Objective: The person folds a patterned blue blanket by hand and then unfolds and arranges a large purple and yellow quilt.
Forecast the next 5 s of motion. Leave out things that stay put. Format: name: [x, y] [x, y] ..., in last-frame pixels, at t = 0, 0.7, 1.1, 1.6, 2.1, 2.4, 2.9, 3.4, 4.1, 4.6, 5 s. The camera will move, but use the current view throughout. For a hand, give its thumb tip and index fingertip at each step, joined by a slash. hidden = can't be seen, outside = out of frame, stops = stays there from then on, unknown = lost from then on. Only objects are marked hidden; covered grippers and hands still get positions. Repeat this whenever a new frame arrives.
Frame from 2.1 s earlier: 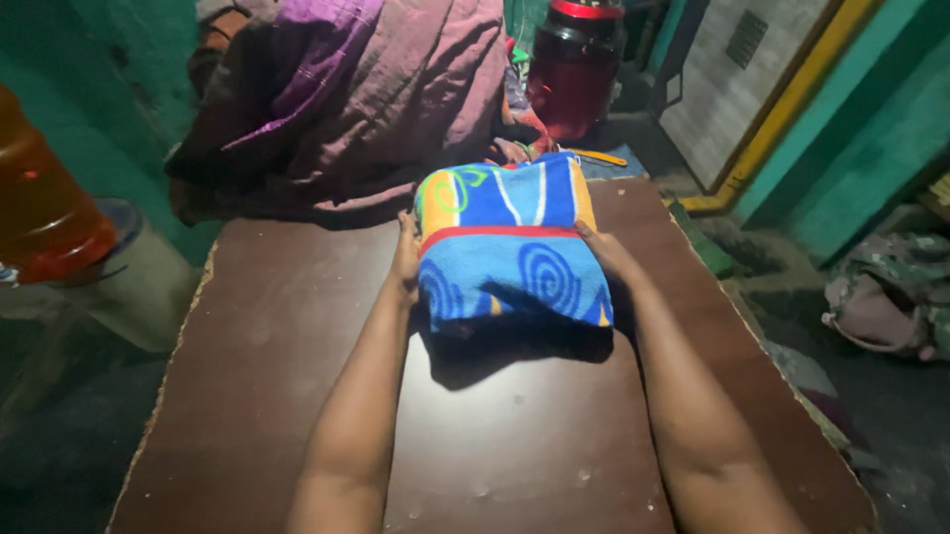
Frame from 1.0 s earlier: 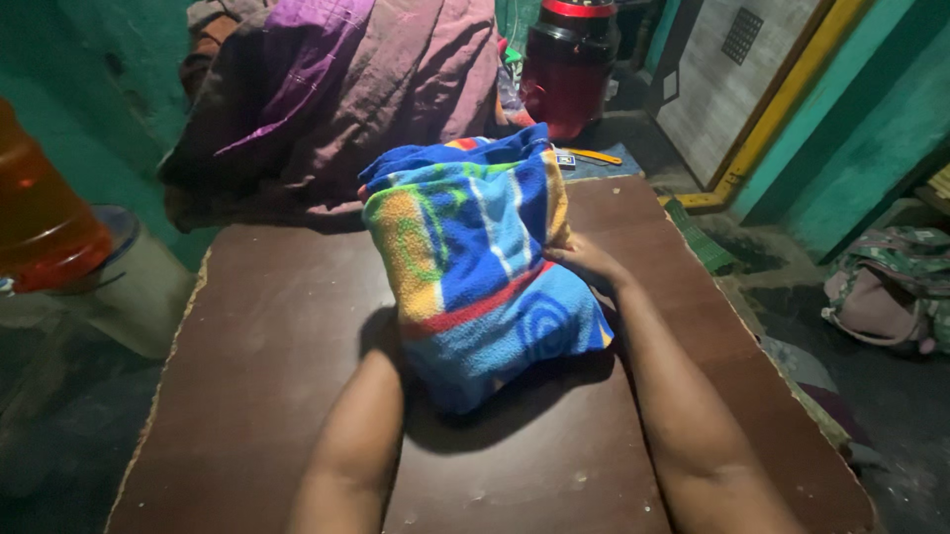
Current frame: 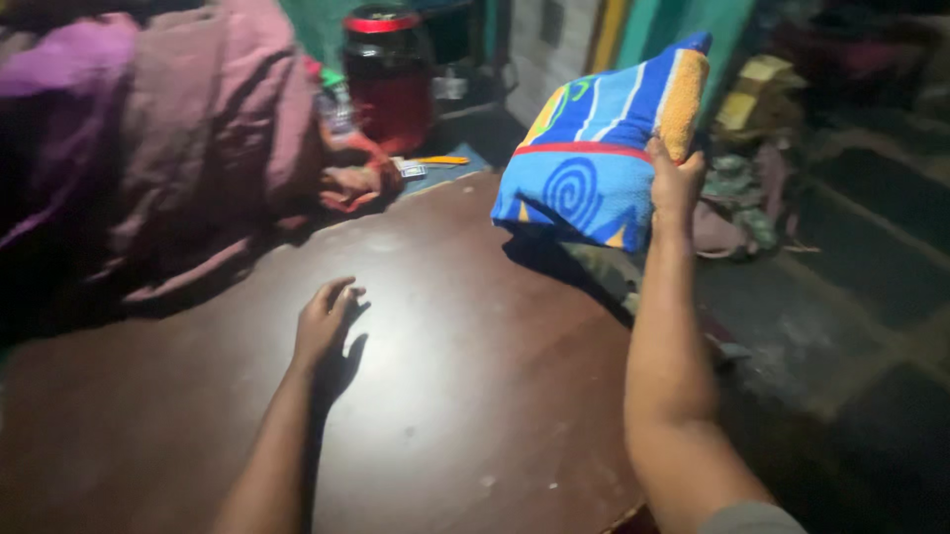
blue patterned blanket: [597, 156] [736, 258] [716, 295] stops
purple and yellow quilt: [148, 148] [148, 148] [148, 148] [148, 148] [148, 148] [148, 148] [219, 114] [204, 124] [232, 129] [280, 156] [300, 159]
left hand: [350, 293]/[357, 281] [567, 357]/[562, 329] [599, 348]/[607, 318] [686, 325]/[691, 312] [422, 216]/[421, 199] [309, 244]/[309, 224] [288, 245]/[286, 236] [386, 246]/[390, 232] [270, 252]/[264, 245] [515, 252]/[530, 234] [428, 237]/[383, 179]
right hand: [654, 140]/[670, 144] [775, 246]/[800, 257] [798, 298]/[824, 298] [664, 223]/[680, 203] [598, 246]/[600, 236] [551, 240]/[552, 230] [537, 240]/[537, 227] [539, 237]/[538, 226] [538, 238]/[538, 226] [539, 238]/[541, 223] [535, 242]/[534, 230]

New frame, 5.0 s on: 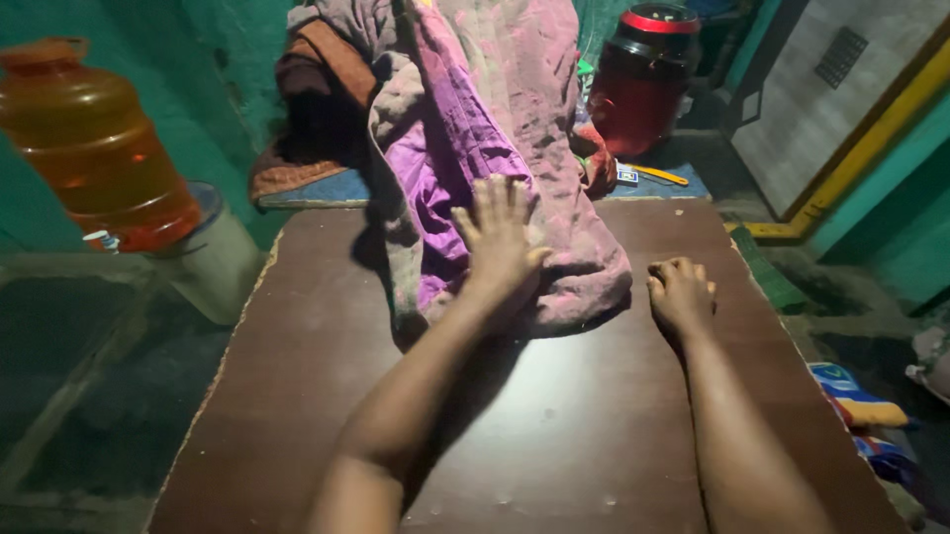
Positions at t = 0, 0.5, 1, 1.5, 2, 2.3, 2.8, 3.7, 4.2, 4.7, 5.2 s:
purple and yellow quilt: [490, 163] [486, 166] [492, 163] [547, 164] [557, 164] [568, 165] [558, 170] [538, 174] [542, 183] stops
left hand: [545, 252]/[518, 187] [554, 256]/[569, 223] [447, 247]/[417, 207] [697, 311]/[673, 292] [655, 314]/[649, 306] [651, 343]/[642, 330] [615, 306]/[617, 309] [582, 271]/[585, 262] [630, 349]/[630, 348] [634, 344]/[643, 335] [647, 330]/[635, 299]
right hand: [650, 282]/[652, 270] [650, 282]/[652, 269] [650, 282]/[652, 270] [735, 255]/[715, 243] [734, 274]/[746, 256] [820, 264]/[858, 257] [603, 269]/[601, 249] [574, 255]/[592, 240] [601, 261]/[597, 226] [802, 242]/[816, 231] [556, 218]/[525, 181]

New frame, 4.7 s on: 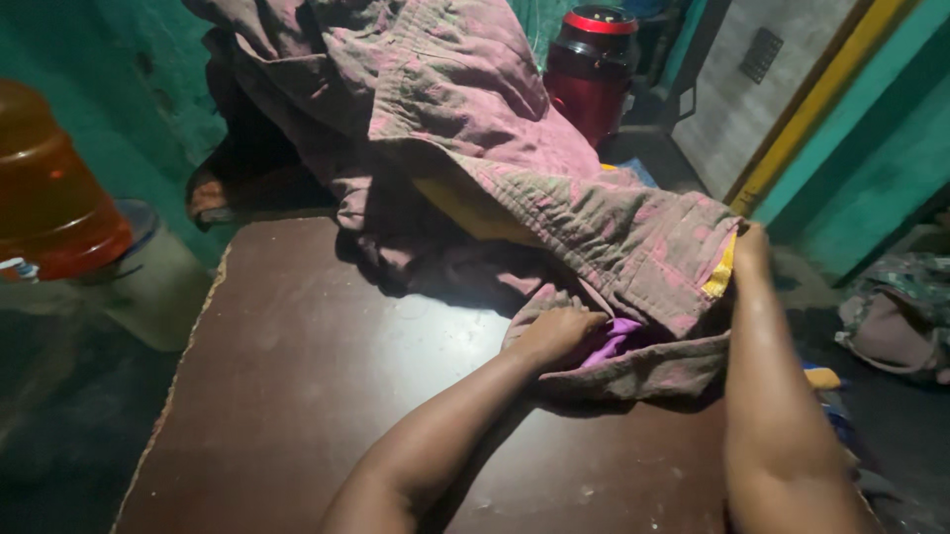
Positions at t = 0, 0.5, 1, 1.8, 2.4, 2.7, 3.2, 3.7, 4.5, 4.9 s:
purple and yellow quilt: [497, 185] [493, 182] [511, 184] [502, 179] [496, 183] [490, 187] [476, 190] [473, 184] [467, 183] [471, 194]
left hand: [598, 331]/[605, 322] [608, 316]/[595, 287] [614, 335]/[620, 316] [558, 273]/[529, 290] [446, 211]/[421, 184] [329, 216]/[275, 209] [465, 218]/[425, 176] [488, 232]/[501, 211] [412, 248]/[404, 230] [397, 246]/[388, 228]
right hand: [742, 224]/[753, 213] [515, 214]/[481, 179] [722, 152]/[753, 135] [537, 267]/[532, 245] [513, 344]/[493, 340] [586, 330]/[568, 328] [588, 344]/[588, 347] [530, 302]/[529, 242] [565, 325]/[554, 317] [620, 235]/[658, 212]

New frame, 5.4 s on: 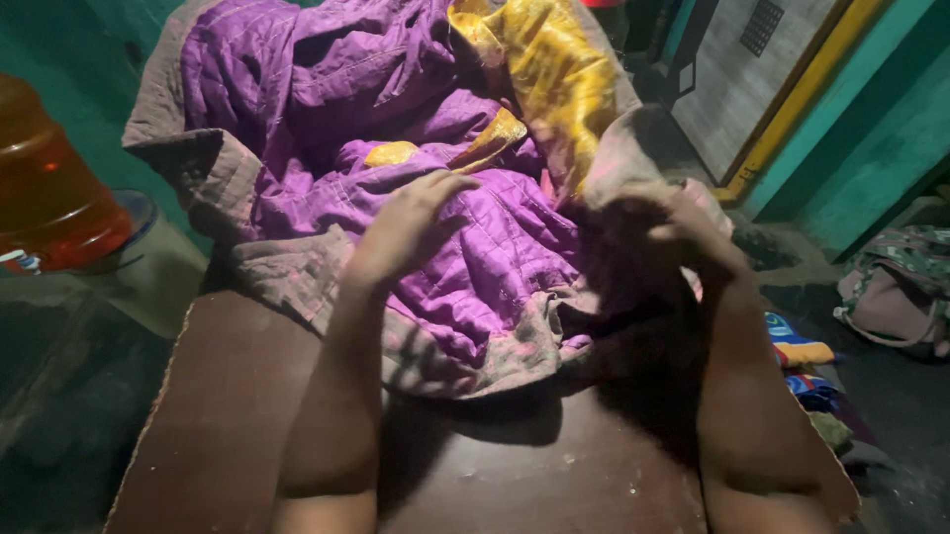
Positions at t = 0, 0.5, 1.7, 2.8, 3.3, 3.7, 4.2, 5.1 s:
left hand: [464, 225]/[477, 186] [521, 274]/[537, 266] [412, 199]/[420, 174] [466, 260]/[444, 254] [438, 224]/[434, 209] [332, 283]/[309, 277] [456, 230]/[478, 199] [467, 230]/[472, 200]
right hand: [631, 236]/[605, 211] [599, 288]/[577, 273] [614, 258]/[593, 250] [515, 247]/[519, 235] [494, 291]/[468, 244] [491, 303]/[477, 286] [521, 230]/[522, 213] [513, 246]/[502, 221]

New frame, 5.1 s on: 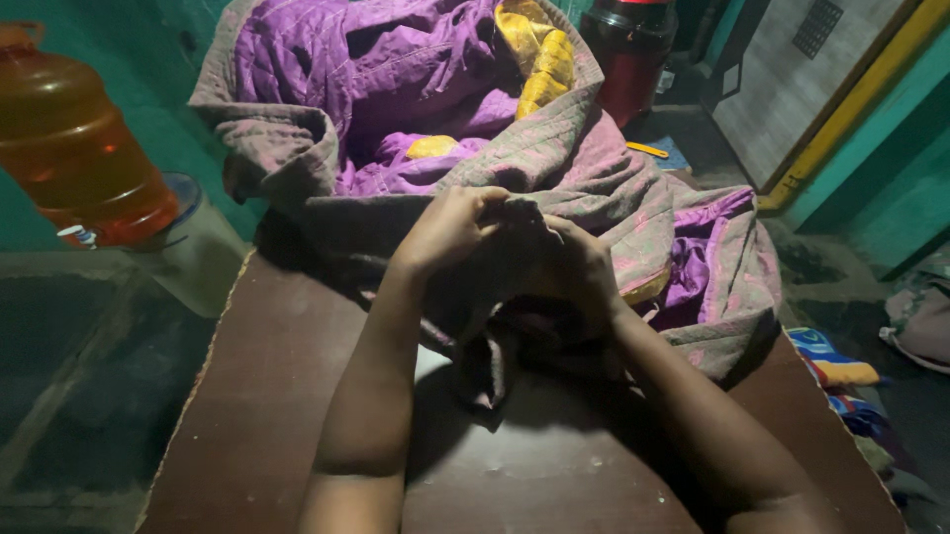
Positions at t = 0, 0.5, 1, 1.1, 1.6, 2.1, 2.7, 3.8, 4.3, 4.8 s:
purple and yellow quilt: [475, 178] [471, 177] [468, 179] [473, 180] [467, 187] [456, 185] [453, 190] [477, 184] [471, 181] [464, 172]
left hand: [504, 226]/[510, 196] [328, 179]/[324, 163] [276, 192]/[270, 177] [272, 193]/[264, 177] [267, 191]/[258, 173] [224, 197]/[232, 176] [265, 184]/[261, 175] [510, 198]/[520, 178] [361, 160]/[362, 136] [364, 197]/[364, 185]
right hand: [548, 245]/[538, 219] [570, 320]/[552, 282] [552, 303]/[540, 293] [593, 251]/[578, 241] [685, 280]/[666, 258] [643, 187]/[630, 167] [672, 289]/[668, 264] [636, 225]/[630, 205] [709, 261]/[721, 257] [768, 236]/[770, 222]

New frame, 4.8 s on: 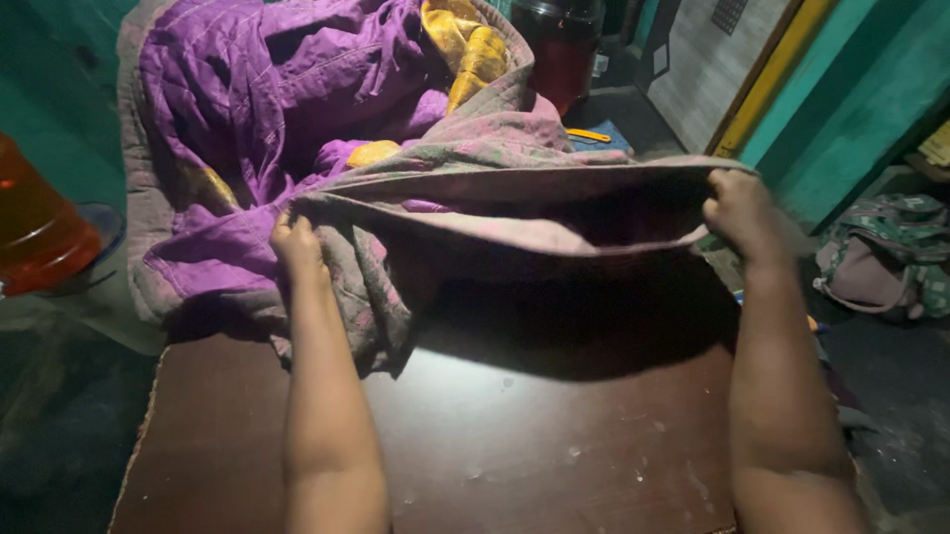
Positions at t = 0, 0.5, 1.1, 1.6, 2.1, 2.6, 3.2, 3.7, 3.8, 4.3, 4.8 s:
purple and yellow quilt: [408, 171] [402, 173] [402, 171] [414, 173] [425, 161] [521, 131] [476, 137] [455, 143] stops
left hand: [307, 207]/[305, 195] [308, 217]/[307, 203] [311, 216]/[306, 199] [388, 229]/[403, 214] [318, 108]/[337, 86] outside [555, 124]/[557, 108] [552, 149]/[559, 135] [555, 148]/[563, 133] [596, 158]/[578, 158] [555, 174]/[556, 141]
right hand: [711, 200]/[711, 186] [735, 253]/[756, 202] [743, 197]/[741, 169] [882, 183]/[881, 169] [822, 224]/[816, 208] [607, 223]/[596, 221] [635, 168]/[608, 162] [607, 230]/[598, 213] [607, 196]/[604, 195] [627, 160]/[643, 173] [592, 176]/[607, 179]

